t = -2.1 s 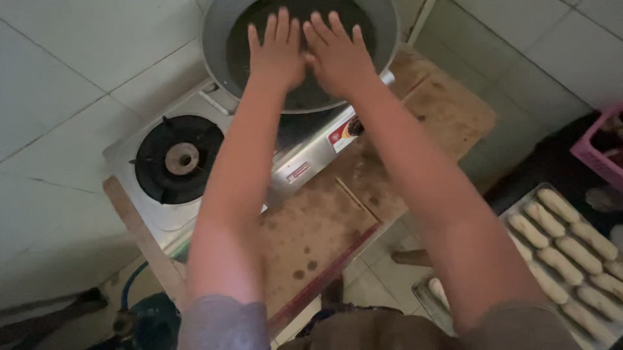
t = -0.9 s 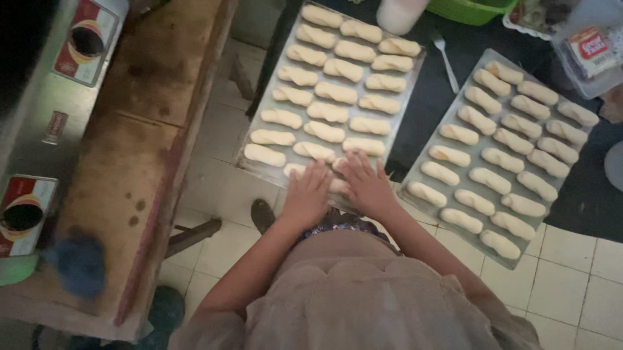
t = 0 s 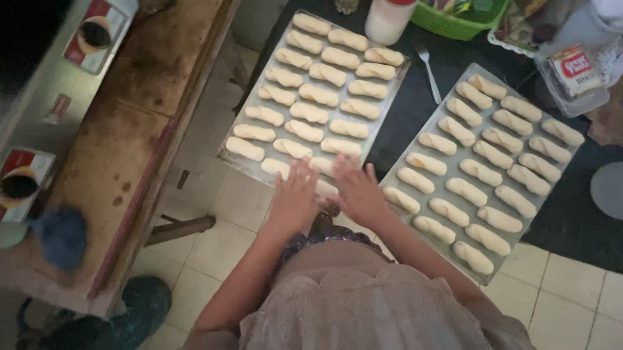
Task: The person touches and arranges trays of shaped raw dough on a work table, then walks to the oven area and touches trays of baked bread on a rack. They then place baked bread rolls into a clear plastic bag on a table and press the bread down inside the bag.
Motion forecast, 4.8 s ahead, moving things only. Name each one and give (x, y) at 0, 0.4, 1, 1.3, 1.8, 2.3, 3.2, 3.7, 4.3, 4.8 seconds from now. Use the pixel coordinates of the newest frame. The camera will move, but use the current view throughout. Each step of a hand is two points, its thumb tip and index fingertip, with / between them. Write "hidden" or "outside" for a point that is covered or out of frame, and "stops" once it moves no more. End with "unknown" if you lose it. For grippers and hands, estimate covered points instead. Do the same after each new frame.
left hand: (324, 199)/(313, 168) (346, 218)/(337, 182) (367, 267)/(340, 236) (388, 295)/(345, 283) outside outside outside outside outside outside
right hand: (332, 198)/(334, 166) (373, 203)/(378, 169) (374, 232)/(367, 191) (390, 267)/(366, 233) outside outside outside outside outside outside

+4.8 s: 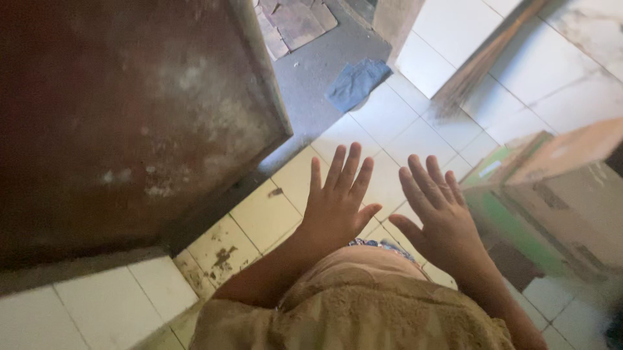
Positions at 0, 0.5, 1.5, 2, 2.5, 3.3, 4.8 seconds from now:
left hand: (380, 208)/(369, 158) (371, 42)/outside outside outside outside outside outside
right hand: (391, 218)/(404, 169) (395, 29)/outside outside outside outside outside outside

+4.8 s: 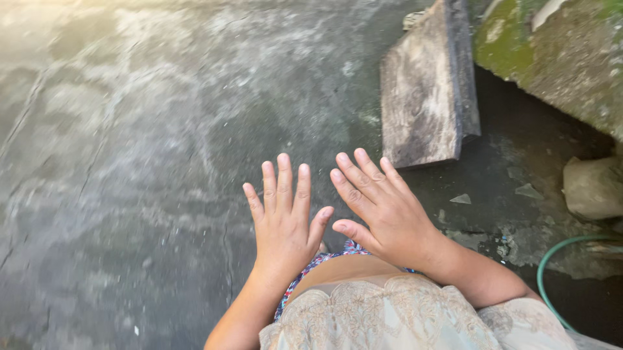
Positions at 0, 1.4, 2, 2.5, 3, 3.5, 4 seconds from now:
left hand: (331, 211)/(304, 168) outside outside outside outside outside outside
right hand: (338, 229)/(336, 174) outside outside outside outside outside outside

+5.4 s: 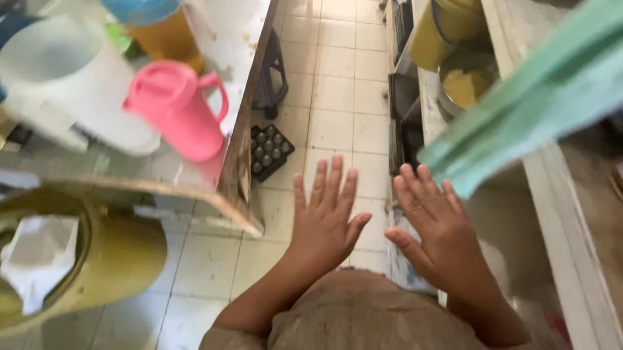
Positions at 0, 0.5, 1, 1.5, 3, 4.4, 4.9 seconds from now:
left hand: (367, 214)/(351, 169) (359, 32)/outside outside outside outside outside outside
right hand: (387, 230)/(397, 179) (366, 13)/outside outside outside outside outside outside

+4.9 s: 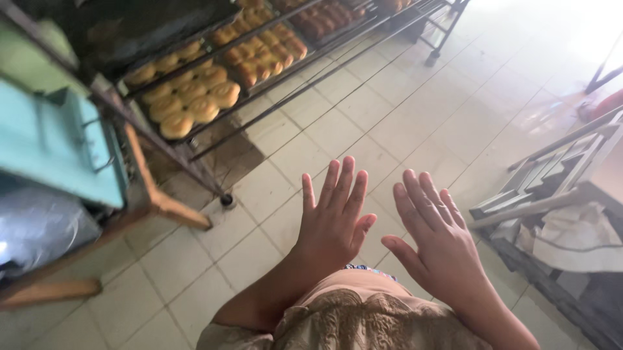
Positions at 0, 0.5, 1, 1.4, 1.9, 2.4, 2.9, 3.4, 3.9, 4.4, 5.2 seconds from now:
left hand: (371, 219)/(360, 173) (403, 64)/(394, 21) outside outside outside outside outside outside outside (387, 21)/outside (398, 27)/outside
right hand: (384, 240)/(400, 187) (417, 73)/(426, 29) outside outside outside outside outside outside outside (386, 33)/outside (399, 26)/outside

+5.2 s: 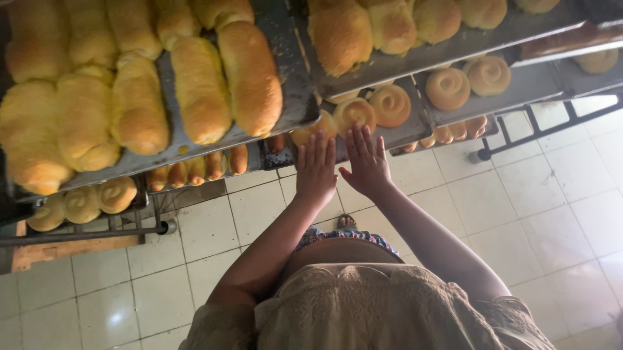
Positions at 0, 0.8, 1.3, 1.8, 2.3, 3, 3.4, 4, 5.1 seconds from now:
left hand: (335, 175)/(330, 139) (341, 177)/(329, 142) (366, 180)/(364, 146) (387, 180)/(386, 149) (424, 171)/(422, 139) (432, 172)/(427, 136) (413, 168)/(404, 133) (426, 174)/(426, 135) (575, 63)/(550, 6)
right hand: (341, 172)/(351, 130) (350, 167)/(360, 128) (387, 152)/(403, 116) (396, 155)/(412, 119) (443, 135)/(467, 103) (436, 144)/(452, 109) (414, 153)/(425, 119) (530, 56)/outside (567, 43)/outside

